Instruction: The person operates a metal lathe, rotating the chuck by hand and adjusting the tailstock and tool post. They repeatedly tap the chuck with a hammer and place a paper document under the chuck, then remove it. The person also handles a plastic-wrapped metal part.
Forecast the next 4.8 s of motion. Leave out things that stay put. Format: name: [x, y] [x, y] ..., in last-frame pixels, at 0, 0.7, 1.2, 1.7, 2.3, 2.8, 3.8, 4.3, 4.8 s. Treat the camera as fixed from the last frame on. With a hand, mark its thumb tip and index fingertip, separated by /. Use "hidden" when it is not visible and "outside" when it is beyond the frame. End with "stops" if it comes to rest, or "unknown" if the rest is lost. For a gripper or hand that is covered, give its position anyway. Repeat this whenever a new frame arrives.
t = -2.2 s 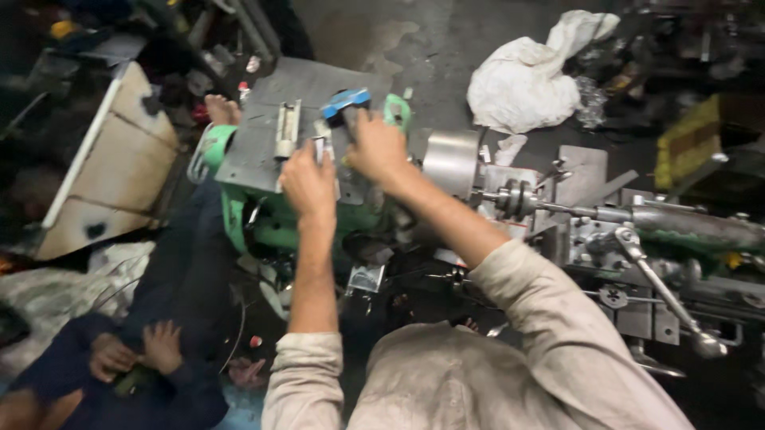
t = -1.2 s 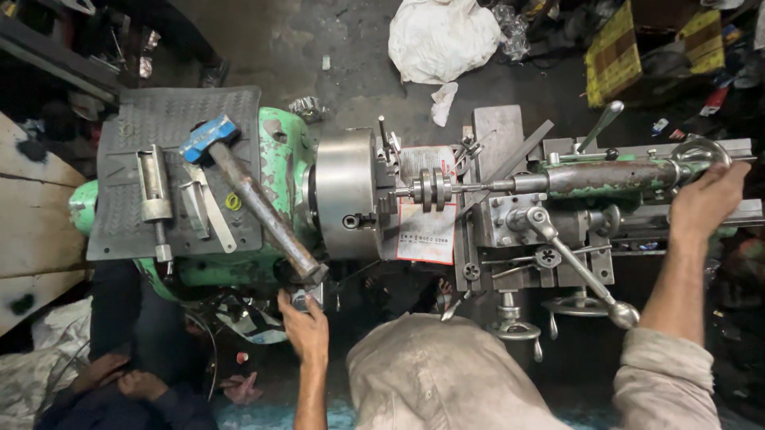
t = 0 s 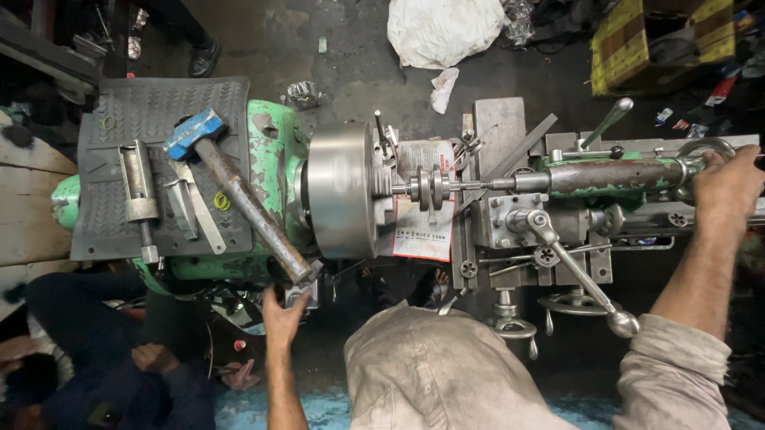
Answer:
blue-headed hammer: [231, 185] [234, 186] [211, 192] stops
left hand: [306, 291]/[282, 283] [291, 290]/[274, 262] [269, 291]/[270, 274] [329, 149]/[330, 127] [322, 130]/[327, 117] [318, 129]/[323, 118] [325, 244]/[309, 221] [332, 260]/[335, 241] [342, 249]/[344, 235]
right hand: [713, 163]/[735, 156] [613, 158]/[618, 147] [609, 165]/[604, 155] [599, 158]/[593, 156] [597, 159]/[588, 158] stops

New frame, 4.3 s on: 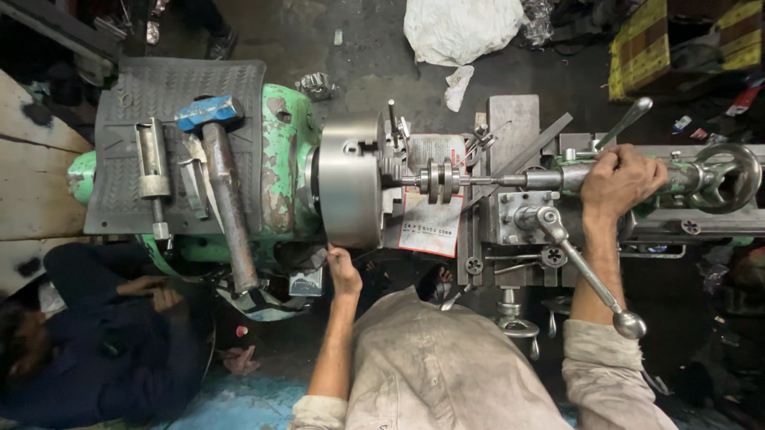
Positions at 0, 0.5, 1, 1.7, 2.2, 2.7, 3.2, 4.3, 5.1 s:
blue-headed hammer: [224, 176] [224, 176] [224, 176] [224, 176] [224, 176] [224, 176] [221, 167] [484, 233] [468, 245]
round steel lathe chuck: [354, 180] [354, 179] [354, 181] [354, 183] [363, 183] [319, 215] [319, 215] [351, 184] [350, 188]
left hand: [338, 251]/[342, 233] [348, 242]/[351, 228] [341, 223]/[344, 223] [330, 122]/[325, 140] [334, 118]/[325, 131] [321, 229]/[275, 205] [253, 224]/[232, 217] [376, 178]/[352, 155] [372, 179]/[349, 155]
right hand: [613, 161]/[601, 161] [610, 159]/[599, 161] [614, 162]/[602, 163] [612, 160]/[601, 161] [627, 172]/[637, 157] [597, 328]/[583, 323] [402, 380]/[382, 380] [471, 219]/[477, 208] [459, 232]/[463, 225]

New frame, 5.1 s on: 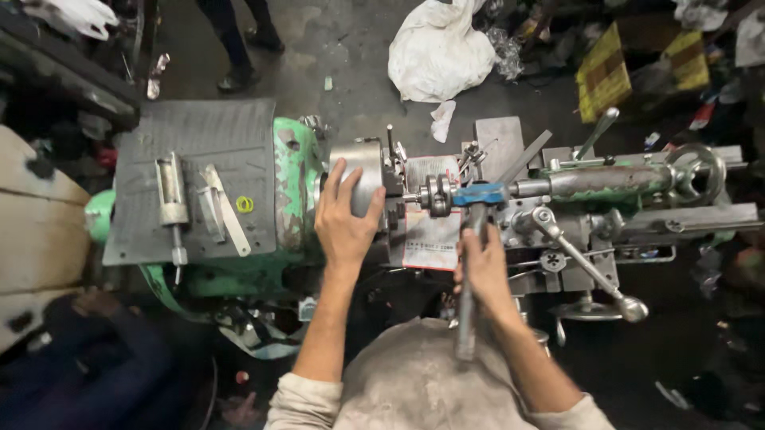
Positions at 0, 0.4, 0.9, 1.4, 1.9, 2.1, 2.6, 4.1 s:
blue-headed hammer: [473, 248] [402, 222] [239, 184] [235, 201] stops
tailstock handwheel: [696, 176] [696, 176] [696, 176] [699, 157] stops
left hand: [382, 183]/[360, 163] [420, 287]/[405, 258] [261, 235]/[222, 213] [293, 271]/[288, 267] [288, 288]/[289, 291] [286, 290]/[286, 289] [291, 290]/[290, 288] [333, 282]/[297, 275]
right hand: [465, 230]/[469, 225] [432, 276]/[430, 216] [726, 178]/[738, 170] [708, 141]/[712, 151] [640, 138]/[630, 137] [638, 140]/[626, 138] [637, 142]/[624, 140] [563, 129]/[554, 117]

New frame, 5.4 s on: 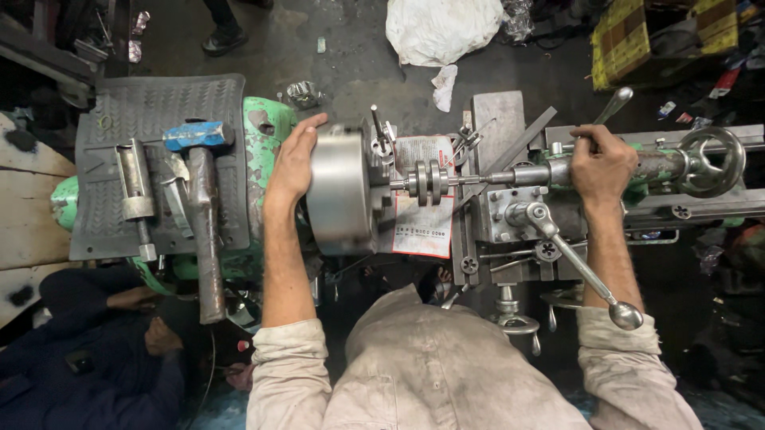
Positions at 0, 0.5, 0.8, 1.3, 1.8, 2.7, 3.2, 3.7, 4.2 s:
blue-headed hammer: [203, 203] [203, 203] [203, 203] [203, 203] [203, 203] [203, 203] [203, 203] [217, 188] [447, 244]
round steel lathe chuck: [342, 190] [342, 189] [340, 188] [344, 187] [340, 186] [343, 187] [349, 173] [354, 176] [347, 181]
left hand: [309, 128]/[323, 116] [309, 129]/[324, 118] [308, 130]/[325, 119] [305, 148]/[309, 120] [347, 257]/[348, 250] [334, 254]/[323, 236] [345, 264]/[324, 244] [344, 265]/[326, 247] [326, 253]/[324, 236]
right hand: [588, 139]/[577, 134] [587, 138]/[578, 135] [588, 137]/[579, 136] [589, 138]/[579, 135] [591, 140]/[579, 133] [622, 265]/[612, 238] [256, 287]/[252, 275] [220, 266]/[227, 266] [417, 325]/[415, 276]

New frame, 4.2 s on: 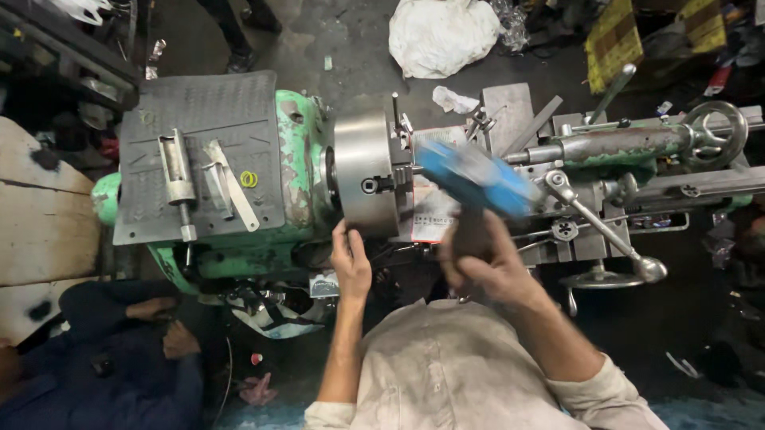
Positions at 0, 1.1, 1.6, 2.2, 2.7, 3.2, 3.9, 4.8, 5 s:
blue-headed hammer: [473, 209] [492, 228] [321, 170] [238, 168] [242, 177] stops
left hand: [355, 234]/[351, 220] [364, 233]/[347, 224] [346, 246]/[311, 223] [262, 212]/[230, 192] [342, 262]/[335, 256] [293, 270]/[282, 272] [300, 277]/[283, 270] [333, 271]/[295, 270] [358, 241]/[342, 224]
right hand: [456, 271]/[450, 228] [481, 227]/[481, 223] [691, 152]/[685, 140] [723, 115]/[719, 109] [682, 110]/[708, 90] [622, 126]/[629, 109] [623, 126]/[624, 115] [621, 125]/[613, 124] [623, 125]/[622, 116]

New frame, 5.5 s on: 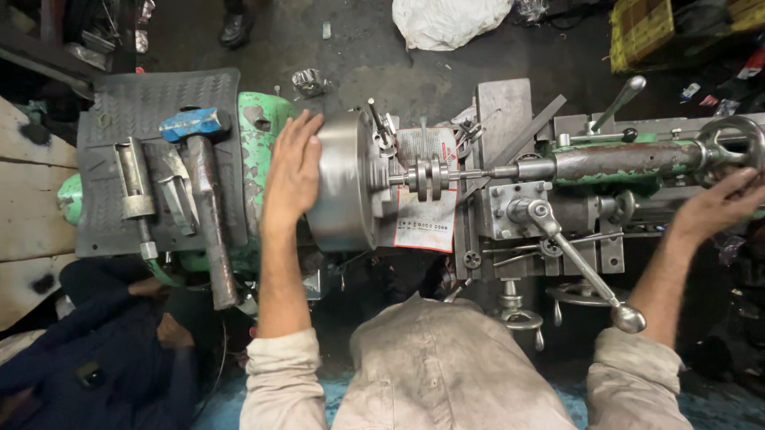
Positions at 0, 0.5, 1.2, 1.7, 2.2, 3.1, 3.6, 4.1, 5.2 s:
round steel lathe chuck: [341, 182] [340, 181] [340, 181] [337, 183] [337, 184] [338, 183] [335, 184] [336, 189] [329, 197]
left hand: [313, 139]/[317, 118] [307, 126]/[327, 111] [309, 125]/[327, 112] [306, 127]/[326, 110] [308, 128]/[326, 111] [306, 128]/[325, 112] [297, 175]/[289, 155] [312, 229]/[314, 225] [280, 249]/[254, 230]
right hand: outside outside/[746, 140] [626, 150]/[648, 130] [589, 151]/[587, 145] [592, 153]/[589, 147] [591, 153]/[588, 145] [591, 155]/[589, 144] [591, 158]/[588, 147] [505, 346]/[477, 314]

